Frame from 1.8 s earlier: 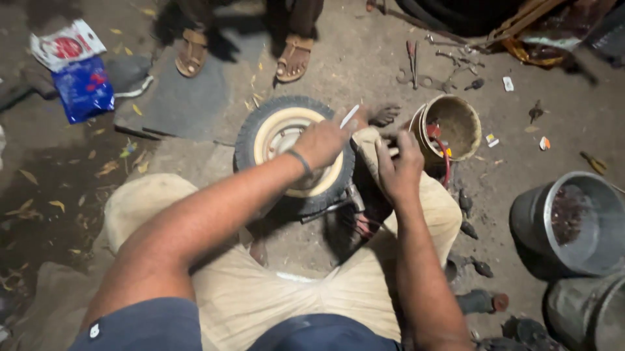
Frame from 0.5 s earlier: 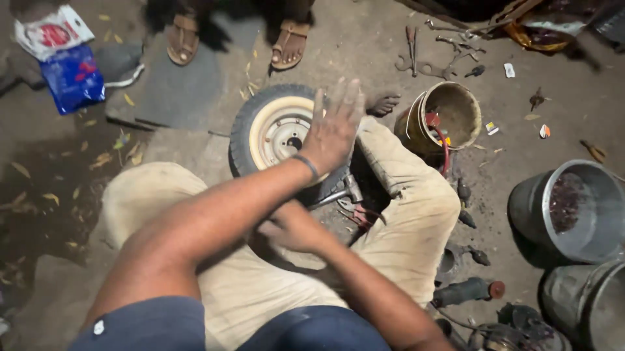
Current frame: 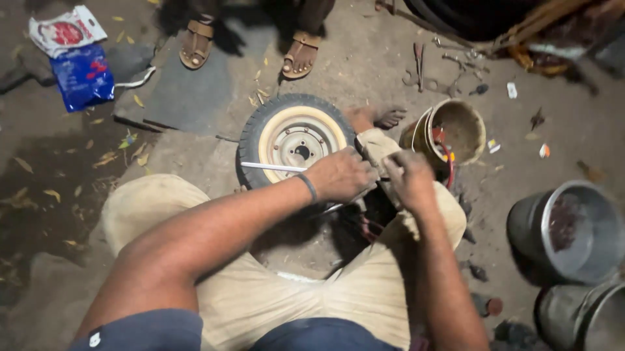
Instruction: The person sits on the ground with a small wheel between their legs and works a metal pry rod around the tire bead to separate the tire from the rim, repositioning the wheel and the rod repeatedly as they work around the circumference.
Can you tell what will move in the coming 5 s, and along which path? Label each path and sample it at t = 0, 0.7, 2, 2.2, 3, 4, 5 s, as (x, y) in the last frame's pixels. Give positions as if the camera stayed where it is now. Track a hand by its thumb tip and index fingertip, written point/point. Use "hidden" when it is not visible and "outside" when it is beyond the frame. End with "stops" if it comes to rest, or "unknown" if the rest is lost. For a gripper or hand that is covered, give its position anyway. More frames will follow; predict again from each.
metal T-handle socket wrench: (317, 172) (334, 149) (312, 144) (319, 146) (327, 184) (319, 168) (352, 167)
left hand: (363, 180)/(362, 175) (367, 154)/(385, 132) (364, 149)/(354, 134) (363, 148)/(356, 137) (381, 117)/(373, 80) (337, 119)/(344, 94) unknown
right hand: (388, 165)/(391, 163) (304, 197)/(304, 189) (329, 188)/(349, 182) (337, 193)/(339, 192) (336, 198)/(342, 181) (307, 171)/(310, 169) (344, 170)/(343, 156)

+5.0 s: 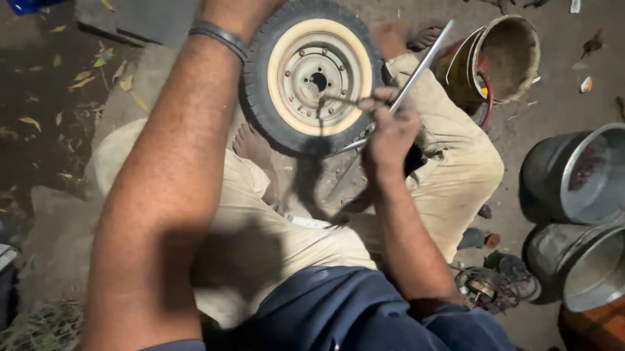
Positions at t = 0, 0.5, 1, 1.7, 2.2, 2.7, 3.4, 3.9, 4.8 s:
metal T-handle socket wrench: (388, 109) (433, 102) (437, 61) (373, 28) (377, 0) outside (400, 5) (368, 21) (390, 5)
right hand: (378, 112)/(378, 94) (441, 92)/(434, 88) (431, 54)/(435, 47) outside (342, 105)/(383, 57) outside (402, 85)/(389, 98) (339, 90)/(336, 83) (334, 123)/(333, 125)

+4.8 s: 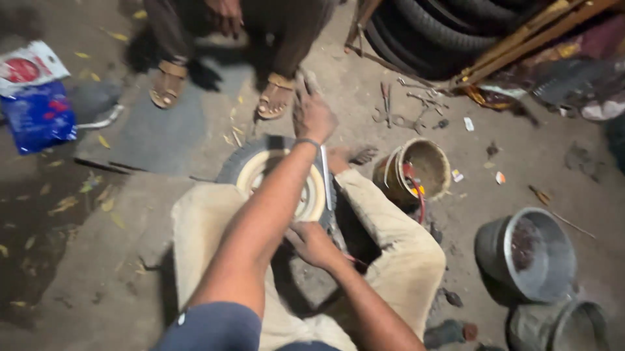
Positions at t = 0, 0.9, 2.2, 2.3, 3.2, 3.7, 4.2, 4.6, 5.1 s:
metal T-handle socket wrench: (321, 146) (317, 140) (315, 155) (317, 157) (299, 139) (311, 137) (311, 152) (314, 140) (313, 141)
left hand: (323, 107)/(302, 70) (340, 154)/(339, 149) (352, 133)/(344, 107) (341, 125)/(332, 101) (342, 138)/(329, 129) (338, 117)/(347, 102) (342, 123)/(346, 104) (279, 53)/(281, 58) (298, 68)/(297, 75)
right hand: (287, 234)/(288, 236) (381, 161)/(386, 164) (324, 181)/(338, 165) (325, 173)/(346, 145) (328, 179)/(341, 166) (300, 168)/(294, 169) (317, 150)/(321, 129) (302, 136)/(309, 133) (301, 136)/(309, 135)

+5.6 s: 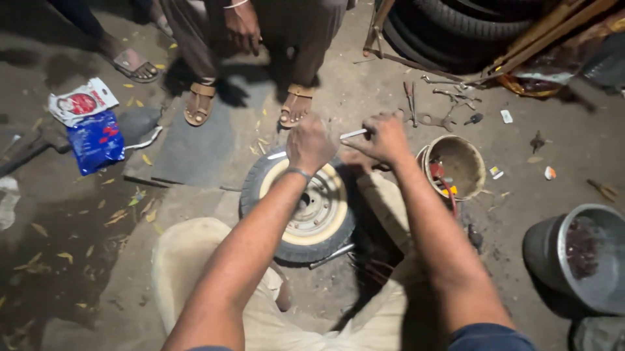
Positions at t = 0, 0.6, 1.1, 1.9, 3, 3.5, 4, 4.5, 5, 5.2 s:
metal T-handle socket wrench: (322, 143) (336, 140) (343, 145) (334, 159) (313, 140) (323, 144) (323, 139) (326, 154) stops
left hand: (332, 122)/(323, 124) (343, 103)/(343, 84) (366, 108)/(348, 80) (361, 141)/(343, 126) (359, 125)/(343, 114) (330, 112)/(310, 75) (333, 119)/(334, 92) (330, 129)/(324, 97) (224, 252)/(215, 251) (240, 277)/(230, 275)
right hand: (347, 146)/(368, 135) (344, 179)/(345, 189) (332, 186)/(328, 195) (330, 158)/(330, 142) (344, 170)/(359, 170) (337, 181)/(338, 196) (326, 186)/(325, 201) (357, 228)/(355, 230) (364, 229)/(360, 235) (376, 234)/(372, 241)

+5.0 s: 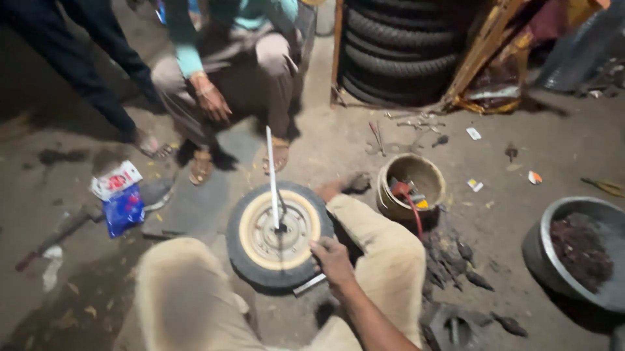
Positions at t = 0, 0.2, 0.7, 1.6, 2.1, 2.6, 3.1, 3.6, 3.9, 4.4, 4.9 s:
metal T-handle socket wrench: (273, 182) (273, 182) (273, 182) (271, 179) hidden hidden (225, 232) (223, 218) (234, 203) (248, 196) (236, 208)
left hand: (206, 284)/(201, 285) (221, 308)/(215, 308) outside (286, 159)/(283, 166) unknown
right hand: (312, 243)/(310, 248) (319, 244)/(318, 251) (332, 240)/(332, 246) (325, 254)/(331, 260) (331, 259)/(332, 265) (321, 259)/(325, 264) (317, 261)/(322, 264) (324, 255)/(328, 255) (323, 245)/(328, 247) (318, 250)/(324, 252) (317, 237)/(321, 239)

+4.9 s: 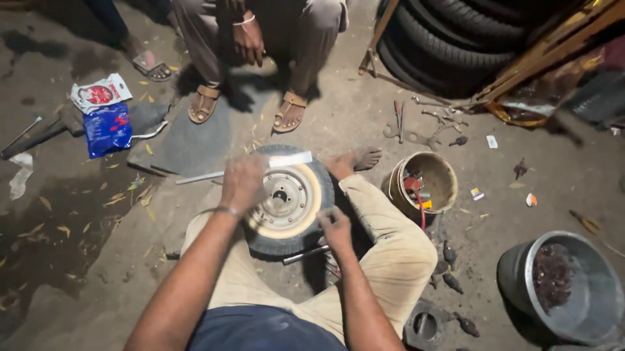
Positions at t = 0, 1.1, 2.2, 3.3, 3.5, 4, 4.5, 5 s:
metal T-handle socket wrench: (246, 170) (273, 164) (272, 160) (262, 159) (265, 164) (257, 154) (264, 162) (265, 159)
left hand: (259, 176)/(258, 160) (278, 143)/(271, 128) (295, 156)/(298, 153) (277, 125)/(263, 103) (279, 187)/(278, 168) (279, 198)/(260, 181) (197, 151)/(199, 149) (200, 133)/(191, 121)
right hand: (320, 213)/(323, 216) (252, 251)/(254, 223) (316, 153)/(318, 141) (264, 198)/(268, 215) (296, 191)/(297, 190) (243, 144)/(253, 141) (279, 158)/(293, 148) (287, 161)/(310, 157)

